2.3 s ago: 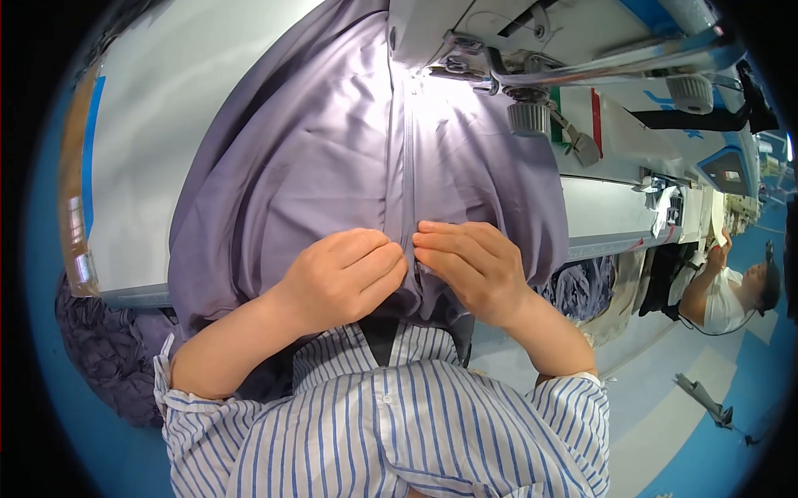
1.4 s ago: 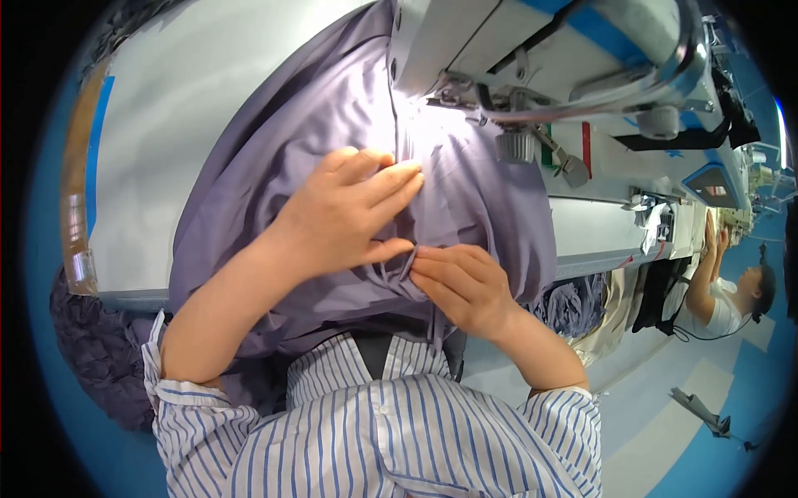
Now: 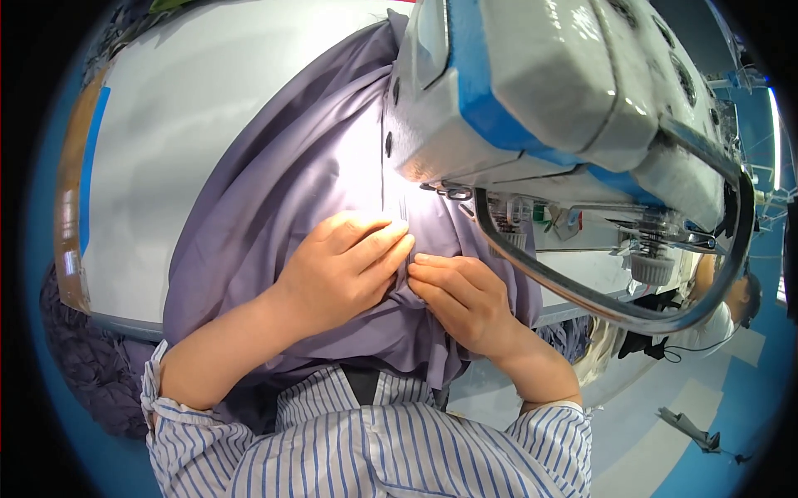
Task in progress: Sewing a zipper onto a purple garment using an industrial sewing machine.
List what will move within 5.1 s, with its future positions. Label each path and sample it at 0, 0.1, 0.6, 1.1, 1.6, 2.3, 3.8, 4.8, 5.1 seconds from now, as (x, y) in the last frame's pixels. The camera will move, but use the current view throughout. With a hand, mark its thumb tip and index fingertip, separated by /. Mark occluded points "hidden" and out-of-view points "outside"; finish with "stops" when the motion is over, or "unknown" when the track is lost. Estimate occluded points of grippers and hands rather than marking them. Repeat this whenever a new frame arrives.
purple garment with zipper: (343, 212) (343, 210) (334, 198) (342, 210) (367, 245) (345, 249) (357, 248) stops
left hand: (389, 280)/(407, 253) (386, 266)/(402, 241) (402, 239)/(418, 208) (391, 316)/(399, 237) (350, 368)/(373, 321) (446, 355)/(436, 346) (410, 376)/(417, 362) (372, 343)/(387, 337) (378, 345)/(384, 342)
right hand: (429, 295)/(417, 282) (431, 291)/(419, 278) (429, 268)/(413, 254) (381, 347)/(410, 243) (448, 366)/(469, 294) (467, 334)/(488, 261) (415, 354)/(416, 321) (427, 352)/(416, 336) (427, 350)/(419, 337)

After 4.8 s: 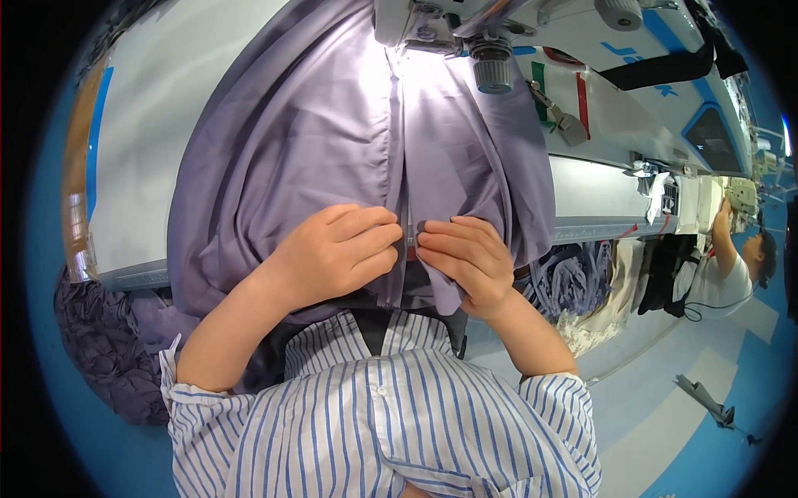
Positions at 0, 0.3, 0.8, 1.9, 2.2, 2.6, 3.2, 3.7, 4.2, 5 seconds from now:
purple garment with zipper: (355, 159) (357, 160) (359, 159) (360, 150) (359, 147) (358, 130) (344, 117) (337, 105) (333, 98) (338, 108)
left hand: (374, 261)/(390, 251) (381, 262)/(386, 257) (383, 265)/(397, 255) (400, 280)/(404, 262) (414, 225)/(436, 157) (385, 198)/(410, 144) (384, 165)/(408, 123) (382, 142)/(404, 99) (385, 195)/(402, 139) (392, 238)/(404, 184)
right hand: (435, 268)/(422, 247) (434, 265)/(424, 246) (424, 264)/(417, 249) (420, 266)/(414, 257) (423, 269)/(415, 257) (430, 276)/(417, 263) (438, 256)/(422, 240) (436, 229)/(423, 211) (436, 213)/(418, 190) (440, 206)/(426, 181)

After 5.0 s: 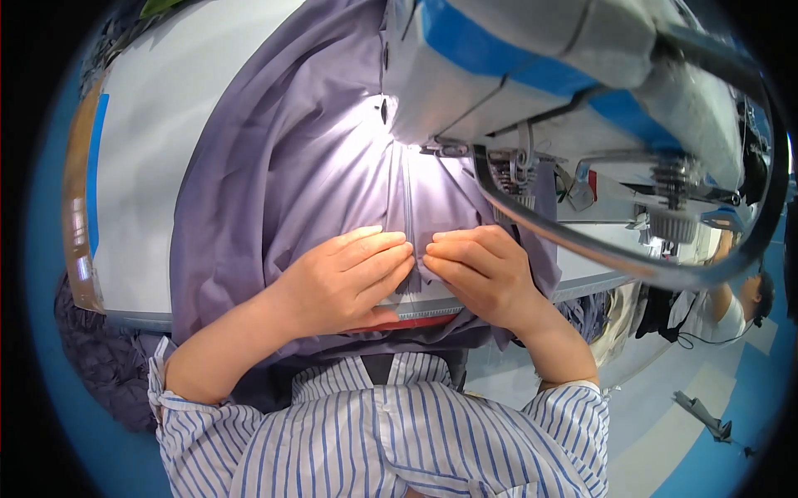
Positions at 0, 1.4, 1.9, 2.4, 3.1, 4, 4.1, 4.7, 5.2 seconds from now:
purple garment with zipper: (343, 174) (331, 166) (322, 155) (308, 134) (305, 130) (296, 125) (296, 124) (295, 114) (292, 119)
left hand: (398, 308)/(411, 259) (381, 275)/(408, 229) (382, 260)/(412, 209) (400, 234)/(411, 165) (384, 222)/(401, 192) (386, 202)/(398, 173) (392, 198)/(402, 166) (372, 185)/(385, 161) (351, 160)/(355, 144)
right hand: (445, 276)/(432, 255) (436, 284)/(421, 269) (439, 270)/(425, 251) (439, 244)/(424, 223) (432, 213)/(414, 193) (442, 195)/(422, 175) (441, 193)/(422, 175) (444, 189)/(437, 173) (443, 186)/(436, 165)

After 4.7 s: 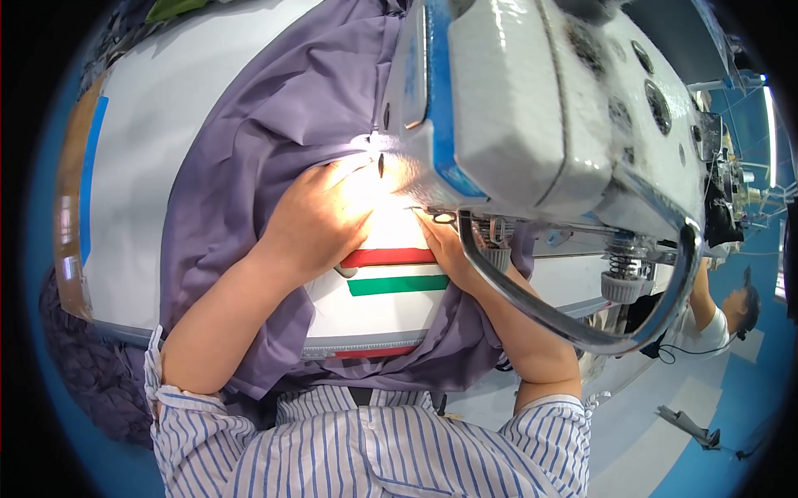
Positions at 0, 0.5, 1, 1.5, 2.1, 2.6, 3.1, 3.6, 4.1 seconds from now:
purple garment with zipper: (293, 143) (290, 148) (283, 303) (291, 346) (409, 429) (454, 471) (238, 437) (240, 434) (234, 430)
left hand: (364, 218)/(376, 196) (345, 193)/(350, 179) (221, 318)/(207, 262) (270, 352)/(277, 336) (276, 452)/(272, 418) (290, 395)/(302, 379) unknown
right hand: (429, 222)/(423, 206) (429, 218)/(423, 199) (408, 307)/(405, 282) (323, 360)/(292, 317) (546, 426)/(499, 391) (548, 432)/(535, 406) (387, 445)/(358, 415) (361, 449)/(353, 437) (373, 436)/(353, 433)

